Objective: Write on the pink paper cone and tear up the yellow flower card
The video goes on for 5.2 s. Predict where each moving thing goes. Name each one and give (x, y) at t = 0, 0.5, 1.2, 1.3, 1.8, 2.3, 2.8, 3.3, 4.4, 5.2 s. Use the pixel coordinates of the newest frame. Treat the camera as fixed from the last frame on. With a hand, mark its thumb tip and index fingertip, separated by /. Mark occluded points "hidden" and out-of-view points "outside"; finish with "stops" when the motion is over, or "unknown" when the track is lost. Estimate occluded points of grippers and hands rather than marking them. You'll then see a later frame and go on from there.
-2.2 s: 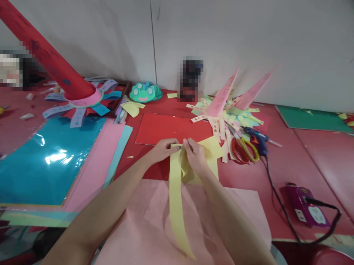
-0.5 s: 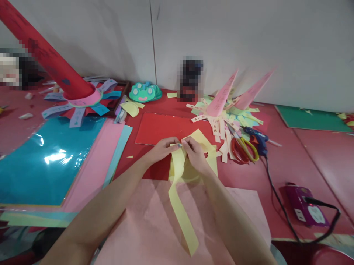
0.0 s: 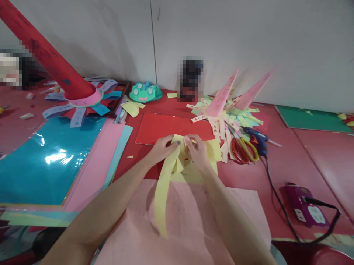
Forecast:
long yellow paper strip: (163, 184) (156, 181) (157, 182) (157, 182) (156, 180) (156, 181) (156, 180) (155, 178) stops
left hand: (180, 142)/(180, 143) (178, 143)/(175, 147) (180, 145)/(170, 150) (180, 145)/(171, 150) (179, 145)/(172, 149) (180, 145)/(171, 150) (180, 144)/(170, 148) (180, 142)/(169, 146) (180, 143)/(169, 147) (180, 146)/(169, 150)
right hand: (186, 138)/(186, 142) (181, 143)/(185, 147) (181, 148)/(183, 151) (181, 148)/(183, 150) (179, 147)/(182, 149) (178, 150)/(183, 152) (179, 148)/(184, 151) (180, 146)/(184, 149) (176, 150)/(183, 152) (178, 149)/(182, 153)

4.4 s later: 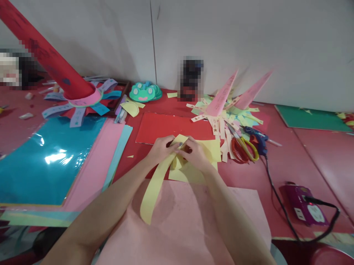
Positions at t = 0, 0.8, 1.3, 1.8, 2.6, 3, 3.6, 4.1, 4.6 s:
long yellow paper strip: (157, 178) (156, 177) (156, 177) (156, 175) (153, 174) (156, 173) (155, 171) (154, 168) (161, 161)
left hand: (180, 143)/(169, 147) (180, 146)/(169, 150) (180, 144)/(169, 148) (180, 144)/(168, 147) (180, 144)/(169, 147) (179, 145)/(167, 148) (180, 149)/(168, 151) (178, 144)/(166, 147) (172, 133)/(163, 141)

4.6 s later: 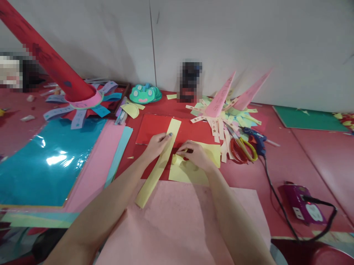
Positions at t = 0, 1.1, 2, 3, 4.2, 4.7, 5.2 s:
long yellow paper strip: (161, 162) (165, 151) (168, 129) (175, 139) stops
yellow card with flower-shaped cutout: (195, 163) (205, 145) (202, 146) (202, 146) (244, 143) (248, 139) (251, 137)
left hand: (172, 134)/(163, 142) (164, 128)/(161, 128) (144, 121)/(145, 117) (176, 145)/(178, 127) (173, 137)/(178, 137) (173, 138)/(178, 136) (172, 137)/(177, 133)
right hand: (177, 152)/(178, 153) (177, 145)/(173, 151) (200, 134)/(202, 131) (182, 142)/(175, 137) (286, 134)/(282, 127) (242, 134)/(259, 126) (256, 139)/(257, 131)

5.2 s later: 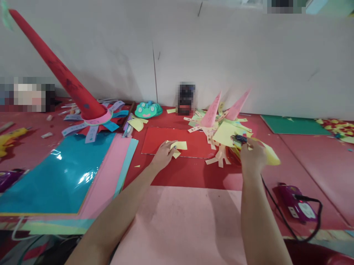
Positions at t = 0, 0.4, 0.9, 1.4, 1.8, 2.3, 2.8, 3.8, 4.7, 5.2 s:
long yellow paper strip: (178, 146) (178, 146) (180, 144) (184, 153) (184, 149) (185, 149) (185, 146) stops
yellow card with flower-shaped cutout: (243, 143) (233, 142) stops
left hand: (175, 146)/(179, 143) (175, 145)/(179, 144) (178, 146)/(180, 144) (179, 152)/(183, 144) (179, 150)/(182, 141) (178, 150)/(181, 142) (178, 152)/(181, 146) (183, 153)/(182, 150) (182, 151)/(182, 144) (180, 151)/(180, 149)
right hand: (247, 144)/(248, 138) (195, 146)/(194, 143) (185, 150)/(192, 136) (191, 151)/(186, 144) (194, 147)/(189, 142) (191, 146)/(197, 134) (191, 145)/(191, 142) (189, 147)/(191, 141) (188, 150)/(191, 142) (184, 153)/(191, 139)

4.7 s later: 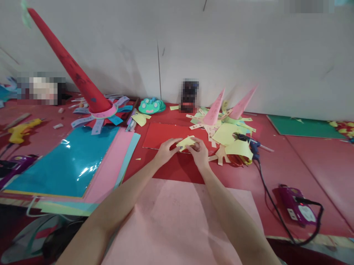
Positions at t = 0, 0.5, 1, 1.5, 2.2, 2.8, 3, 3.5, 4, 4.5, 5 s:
long yellow paper strip: (186, 143) (186, 142) (187, 141) (184, 138) (183, 139) (185, 138) (186, 137) (179, 139) stops
left hand: (181, 146)/(182, 139) (179, 147)/(180, 144) (183, 147)/(183, 142) (182, 146)/(183, 146) (179, 146)/(182, 143) (172, 144)/(176, 138) (173, 145)/(177, 139) (174, 145)/(175, 146) stops
right hand: (187, 145)/(191, 139) (183, 148)/(191, 135) (184, 148)/(192, 136) (186, 147)/(198, 134) (187, 149)/(184, 145) (187, 146)/(184, 144) (187, 146)/(184, 144) (181, 147)/(178, 145) (184, 144)/(181, 144) (182, 147)/(180, 147) (182, 147)/(180, 147)

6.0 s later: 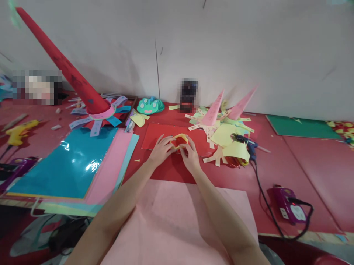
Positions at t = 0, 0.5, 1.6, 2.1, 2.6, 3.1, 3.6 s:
long yellow paper strip: (180, 141) (180, 140) (181, 128) (209, 114) (224, 99) (230, 97) (213, 88)
pink paper cone with paper tabs: (213, 113) (213, 113) (213, 113) (213, 113) (213, 113) (219, 107) (201, 103)
left hand: (176, 148)/(174, 149) (175, 148)/(175, 149) (181, 133)/(181, 134) (207, 118)/(211, 116) (220, 97)/(220, 98) (228, 93)/(230, 97) (211, 83)/(214, 88)

